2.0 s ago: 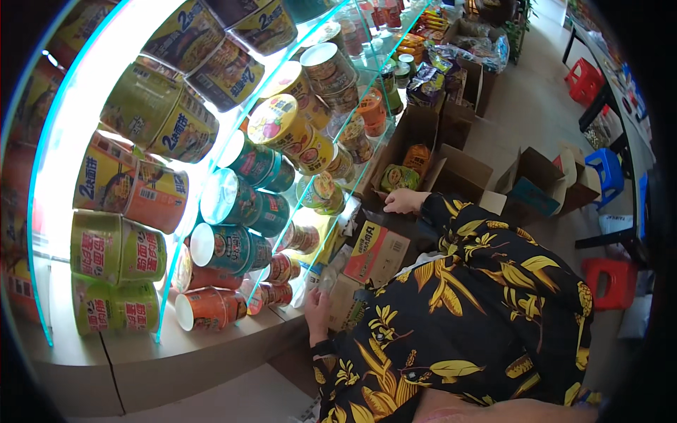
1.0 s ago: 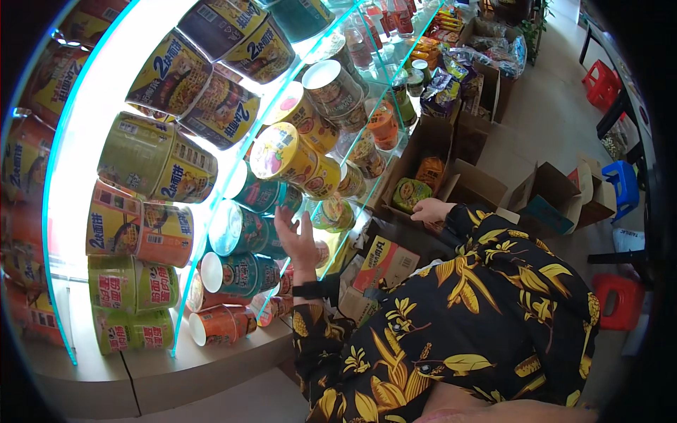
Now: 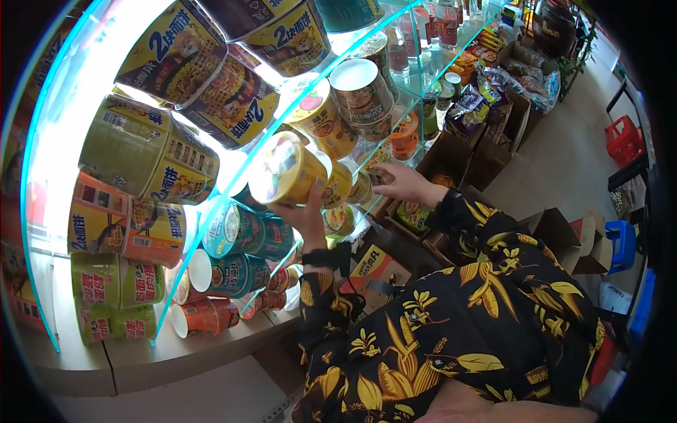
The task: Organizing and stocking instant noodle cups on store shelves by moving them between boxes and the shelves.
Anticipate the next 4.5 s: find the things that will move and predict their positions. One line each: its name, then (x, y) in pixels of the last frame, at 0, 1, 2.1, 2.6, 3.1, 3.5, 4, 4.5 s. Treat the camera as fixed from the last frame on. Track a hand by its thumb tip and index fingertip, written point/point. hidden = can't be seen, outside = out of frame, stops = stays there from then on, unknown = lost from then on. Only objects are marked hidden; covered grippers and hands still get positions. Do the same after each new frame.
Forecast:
yellow tomato noodle cup: (289, 171) (274, 299) (274, 309) (278, 309) (273, 327) (280, 324) (284, 308) (287, 295)
yellow tomato noodle cup: (334, 184) (328, 199) (330, 174) (340, 168) (326, 168) stops
left hand: (315, 183)/(267, 186) (296, 316)/(260, 310) (295, 327)/(261, 318) (294, 327)/(264, 314) (291, 344)/(257, 332) (296, 341)/(272, 326) (302, 326)/(266, 314) (308, 316)/(272, 306)
right hand: (376, 192)/(377, 166) (354, 162)/(327, 177) (346, 152)/(349, 156) (351, 169)/(346, 173) (349, 159)/(346, 168) (339, 165)/(345, 170) (337, 169)/(344, 171) (341, 167)/(355, 167)

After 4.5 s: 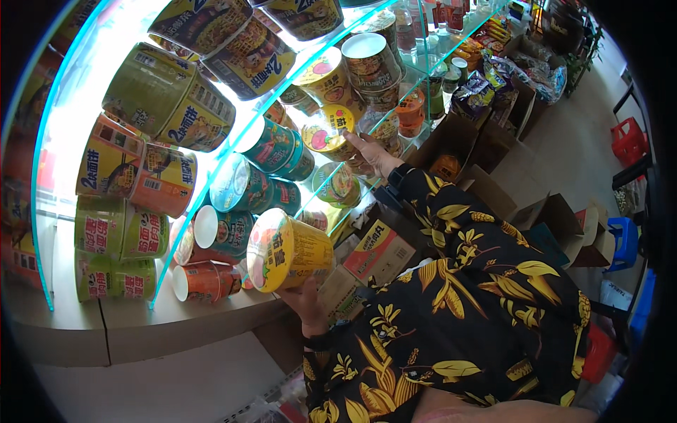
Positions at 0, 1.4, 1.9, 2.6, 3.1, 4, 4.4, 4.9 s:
yellow tomato noodle cup: (289, 251) (304, 126) (314, 120) stops
left hand: (309, 278)/(273, 267) (330, 144)/(284, 138) (342, 137)/(295, 133) (338, 146)/(293, 140) (339, 147)/(295, 138) (332, 145)/(293, 144) (338, 142)/(296, 144) (340, 140)/(297, 145)
right hand: (346, 134)/(359, 139) (385, 144)/(379, 142) (381, 140)/(381, 132) (351, 126)/(348, 121) (345, 135)/(345, 116) (336, 134)/(332, 108) (338, 137)/(336, 112) (340, 138)/(339, 109)

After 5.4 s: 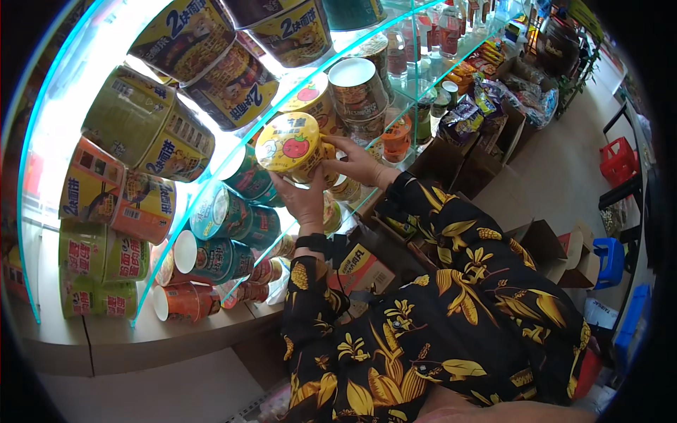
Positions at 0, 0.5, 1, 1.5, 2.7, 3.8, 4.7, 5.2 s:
yellow tomato noodle cup: (292, 146) (288, 147) (288, 149) (280, 202) (307, 180) (294, 146) stops
left hand: (320, 167)/(272, 167) (318, 164)/(261, 163) (317, 164)/(262, 163) (314, 218)/(270, 210) (278, 200)/(307, 192) (302, 190)/(290, 181) (317, 286)/(313, 279) (329, 320)/(327, 316)
right hand: (324, 165)/(324, 138) (338, 152)/(337, 131) (352, 138)/(350, 119) (326, 130)/(326, 104) (332, 157)/(320, 149) (325, 160)/(324, 142) (398, 226)/(397, 222) (456, 287)/(459, 293)

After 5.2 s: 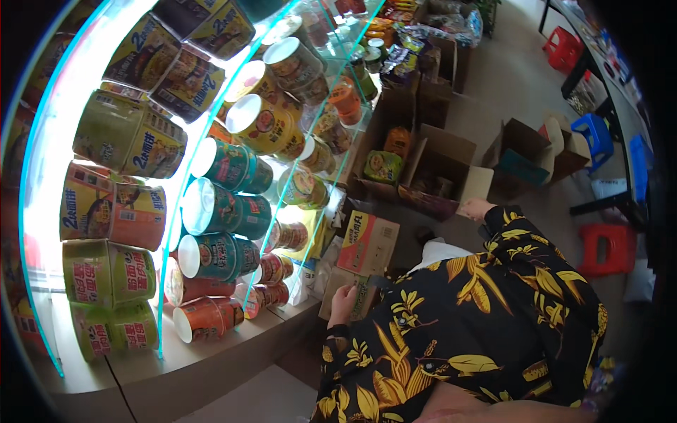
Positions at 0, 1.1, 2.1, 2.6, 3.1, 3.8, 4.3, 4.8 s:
open cardboard box with purple side: (440, 173) (440, 173) (440, 173) (440, 173) (440, 173) (443, 178) (457, 167) (489, 178)
left hand: (353, 289)/(350, 287) (433, 254)/(424, 252) (459, 247)/(451, 253) (475, 259)/(466, 263) (445, 272)/(446, 275) (452, 204)/(440, 219) (460, 203)/(459, 209) (498, 209)/(495, 212)
right hand: (462, 210)/(467, 216) (540, 238)/(540, 240) (521, 154)/(522, 155) (496, 157)/(497, 162) (491, 171)/(489, 173) (499, 158)/(496, 159) (493, 158)/(489, 155) (485, 167)/(477, 165)

